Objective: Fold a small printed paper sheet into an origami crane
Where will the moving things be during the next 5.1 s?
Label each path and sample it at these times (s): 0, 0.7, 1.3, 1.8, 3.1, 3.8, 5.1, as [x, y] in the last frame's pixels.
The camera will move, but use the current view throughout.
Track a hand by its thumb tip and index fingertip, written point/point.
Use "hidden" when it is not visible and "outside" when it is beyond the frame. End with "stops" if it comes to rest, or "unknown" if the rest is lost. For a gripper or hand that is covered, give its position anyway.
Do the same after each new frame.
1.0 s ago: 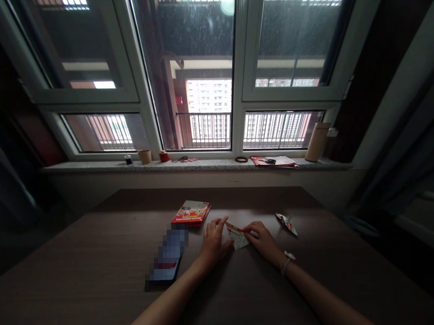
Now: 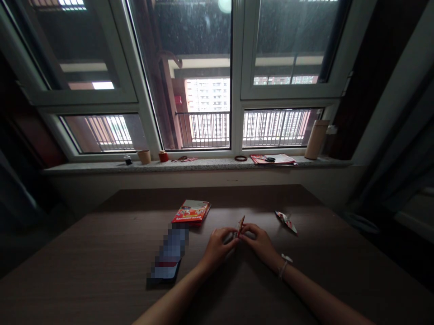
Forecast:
left hand: [237, 240]/[238, 232] [237, 240]/[238, 232] [234, 237]/[236, 230] [229, 237]/[233, 229] [237, 245]/[238, 237] [239, 249]/[237, 234] [229, 234]/[229, 236]
right hand: [240, 236]/[242, 235] [241, 235]/[239, 229] [244, 233]/[241, 225] [250, 236]/[239, 225] [242, 240]/[238, 235] [244, 237]/[240, 231] [246, 236]/[244, 231]

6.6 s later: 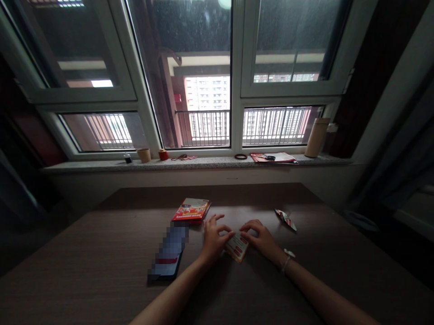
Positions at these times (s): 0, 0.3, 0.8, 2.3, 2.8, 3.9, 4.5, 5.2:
small folded printed paper sheet: [237, 246] [240, 251] [240, 252] [241, 252] [236, 237] stops
left hand: [233, 233]/[232, 234] [236, 237]/[234, 237] [236, 238]/[236, 239] [236, 238]/[236, 238] [226, 230]/[226, 232] [235, 238]/[234, 229] [236, 239]/[233, 225] [237, 243]/[233, 226]

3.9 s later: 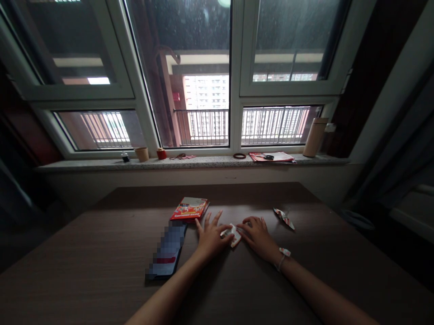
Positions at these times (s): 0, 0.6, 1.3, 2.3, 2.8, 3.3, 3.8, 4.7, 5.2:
left hand: [234, 237]/[233, 228] [234, 238]/[232, 224] [236, 242]/[232, 225] [237, 243]/[232, 224] [237, 241]/[231, 224] [237, 242]/[231, 223] [238, 241]/[231, 223] [224, 246]/[225, 231] [225, 244]/[226, 227]
right hand: [241, 233]/[236, 227] [240, 235]/[233, 227] [241, 233]/[237, 229] [243, 236]/[235, 227] [247, 239]/[244, 240] [242, 236]/[236, 229] [241, 236]/[231, 226] stops

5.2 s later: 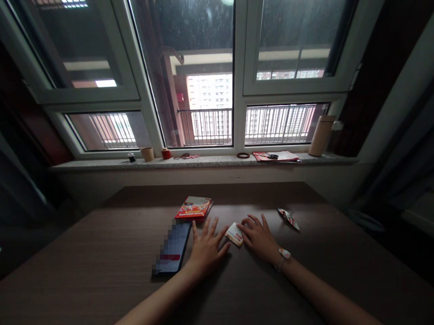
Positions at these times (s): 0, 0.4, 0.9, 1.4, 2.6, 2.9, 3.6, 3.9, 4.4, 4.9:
left hand: [229, 243]/[230, 226] [235, 233]/[235, 222] [235, 234]/[236, 223] [233, 238]/[233, 228] [234, 236]/[233, 224] [236, 235]/[234, 224] stops
right hand: [243, 235]/[236, 226] [243, 235]/[236, 226] [243, 234]/[237, 225] [243, 234]/[236, 226] [244, 232]/[238, 223] [244, 232]/[238, 223] [247, 233]/[246, 229] [247, 235]/[237, 225] stops

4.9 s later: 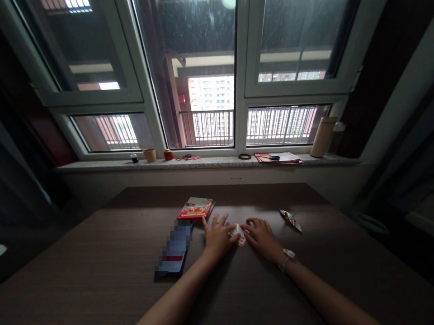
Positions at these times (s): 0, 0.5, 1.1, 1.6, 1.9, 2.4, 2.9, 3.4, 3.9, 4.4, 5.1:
left hand: [239, 236]/[237, 226] [242, 242]/[237, 225] [242, 245]/[237, 225] unknown
right hand: [245, 233]/[240, 226] [246, 233]/[241, 226] [249, 233]/[244, 231] [252, 232]/[244, 230] [248, 233]/[246, 233] [246, 235]/[245, 235] [246, 234]/[246, 235] [244, 232]/[245, 234] stops

